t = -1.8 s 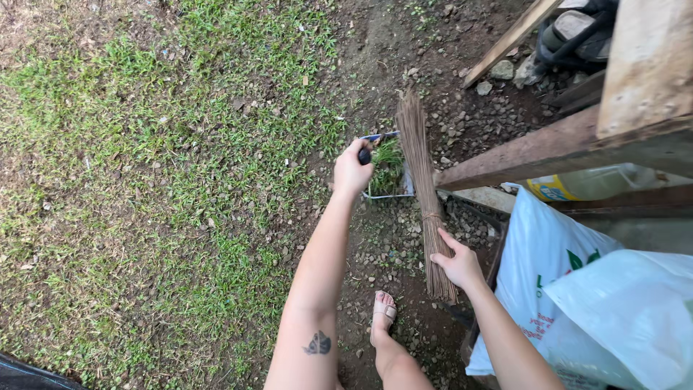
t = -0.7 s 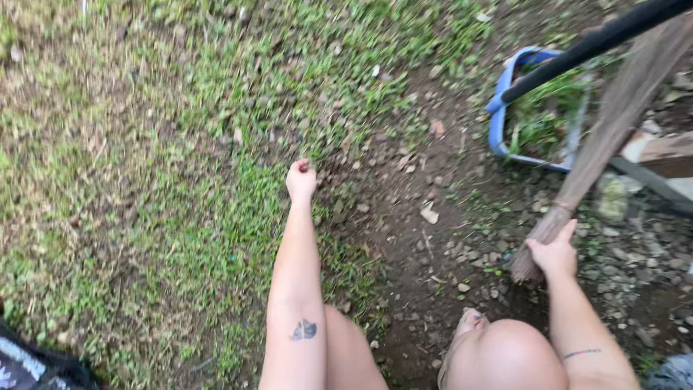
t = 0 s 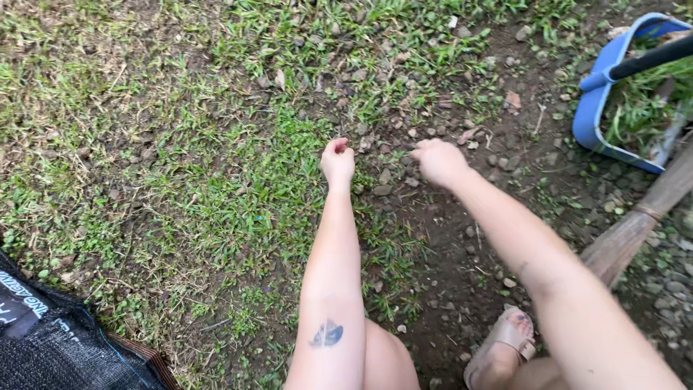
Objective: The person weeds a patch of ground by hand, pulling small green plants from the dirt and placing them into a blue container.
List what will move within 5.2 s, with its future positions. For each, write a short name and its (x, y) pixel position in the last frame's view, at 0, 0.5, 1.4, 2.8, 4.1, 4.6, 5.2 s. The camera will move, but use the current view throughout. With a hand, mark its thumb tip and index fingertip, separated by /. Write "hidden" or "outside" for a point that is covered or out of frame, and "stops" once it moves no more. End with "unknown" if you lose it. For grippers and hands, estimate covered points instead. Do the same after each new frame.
left hand: (348, 150)/(344, 141) (335, 156)/(332, 147) (343, 152)/(340, 144) (337, 147)/(334, 139) (334, 162)/(330, 157) (327, 171)/(327, 173) (325, 184)/(326, 186)
right hand: (424, 166)/(416, 159) (419, 158)/(418, 159) (388, 171)/(388, 159) (390, 167)/(393, 163) (424, 154)/(427, 148) (444, 153)/(442, 143) (444, 164)/(442, 154)

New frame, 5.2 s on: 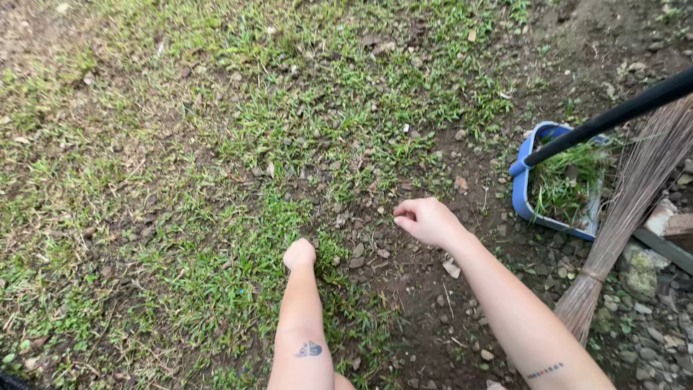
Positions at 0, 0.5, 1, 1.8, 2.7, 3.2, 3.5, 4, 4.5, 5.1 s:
left hand: (305, 247)/(306, 250) (276, 265)/(277, 271) (222, 291)/(216, 299) (235, 283)/(239, 291) (205, 298)/(210, 303) (176, 297)/(155, 294) (152, 295)/(134, 294) (185, 273)/(184, 268) (189, 261)/(187, 258) (196, 260)/(192, 258)
right hand: (398, 221)/(398, 214) (380, 221)/(378, 215) (259, 278)/(253, 261) (318, 248)/(315, 233) (252, 241)/(249, 230) (223, 246)/(225, 229) (243, 239)/(243, 227) (240, 219)/(235, 217) (272, 246)/(260, 244) (242, 248)/(242, 245)

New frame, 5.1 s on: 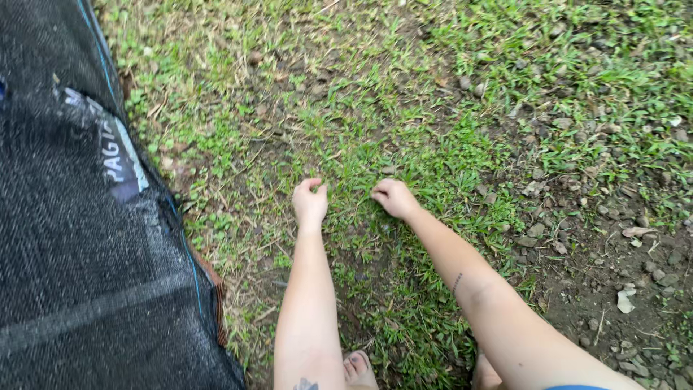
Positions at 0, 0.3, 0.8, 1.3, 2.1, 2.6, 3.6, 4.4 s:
weed clump with soil on its roots: hidden hidden hidden hidden hidden hidden (556, 162) (526, 192)
left hand: (324, 186)/(318, 182) (324, 188)/(319, 182) (326, 189)/(322, 184) (328, 187)/(324, 182) (322, 187)/(317, 182) (323, 186)/(318, 181) (420, 200)/(420, 190) (407, 194)/(407, 185)
right hand: (374, 194)/(374, 191) (388, 201)/(377, 197) (377, 195)/(376, 195) (381, 195)/(388, 188) (390, 198)/(391, 199) (431, 174)/(433, 175) (554, 178)/(548, 175) (534, 181)/(536, 185)

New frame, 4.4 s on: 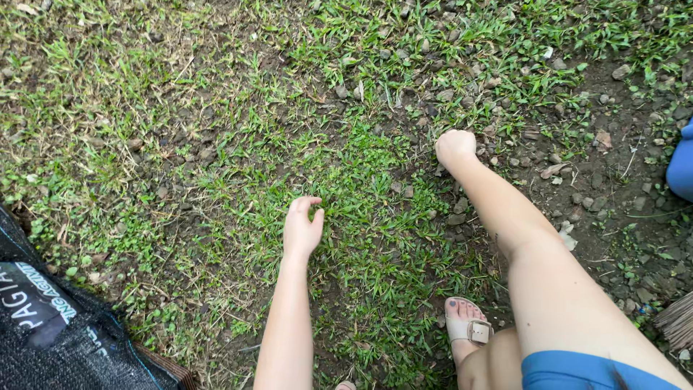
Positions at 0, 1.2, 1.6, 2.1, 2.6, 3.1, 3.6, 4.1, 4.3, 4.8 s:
weed clump with soil on its roots: (442, 158) (467, 149) (458, 165) hidden hidden hidden hidden hidden hidden hidden
left hand: (320, 210)/(318, 201) (306, 212)/(304, 202) (306, 210)/(303, 200) (303, 207)/(301, 197) (294, 207)/(290, 197) (290, 209)/(287, 198) (292, 207)/(289, 197) (293, 207)/(290, 197) (291, 207)/(288, 197) (289, 209)/(285, 199)
right hand: (444, 146)/(448, 148) (477, 150)/(483, 150) (466, 169)/(471, 171) (406, 155)/(410, 144) (391, 187)/(375, 177) (386, 196)/(386, 192) (379, 198)/(379, 196) (379, 199)/(384, 199) stops

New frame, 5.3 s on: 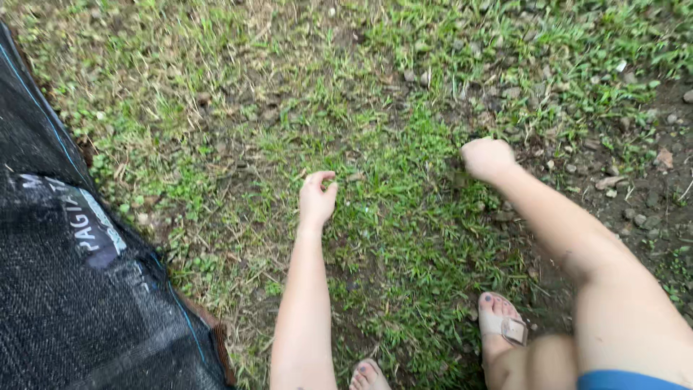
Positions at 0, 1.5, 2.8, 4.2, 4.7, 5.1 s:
left hand: (335, 184)/(332, 173) (298, 188)/(295, 180) (302, 185)/(297, 177) (383, 155)/(381, 142) (417, 174)/(413, 161) (408, 174)/(403, 162)
right hand: (476, 163)/(477, 162) (382, 192)/(385, 179) (378, 192)/(381, 192) (380, 201)/(388, 201) (514, 178)/(521, 170) (501, 237)/(486, 221)

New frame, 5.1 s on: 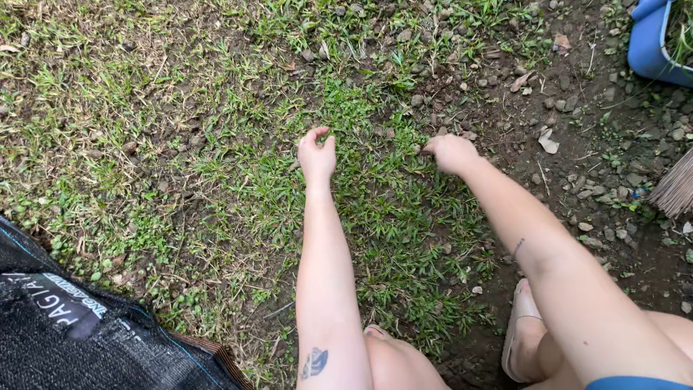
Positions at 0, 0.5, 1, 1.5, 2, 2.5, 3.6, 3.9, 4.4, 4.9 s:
small green grass sprig: hidden hidden hidden hidden hidden (382, 163) (387, 172) (392, 174) (373, 166) (402, 78)
left hand: (330, 137)/(324, 129) (336, 146)/(330, 140) (338, 147)/(332, 141) (337, 147)/(331, 142) (337, 146)/(330, 140) (335, 144)/(329, 138) (333, 150)/(327, 144) (334, 149)/(327, 143) (335, 150)/(330, 144) (342, 145)/(336, 138)
right hand: (442, 161)/(425, 152) (427, 177)/(428, 171) (425, 171)/(426, 171) (419, 163)/(422, 169) (389, 117)/(393, 104) (400, 162)/(382, 154) (398, 175)/(400, 174) (397, 175)/(401, 174) (380, 163)/(386, 167) (416, 74)/(415, 80)

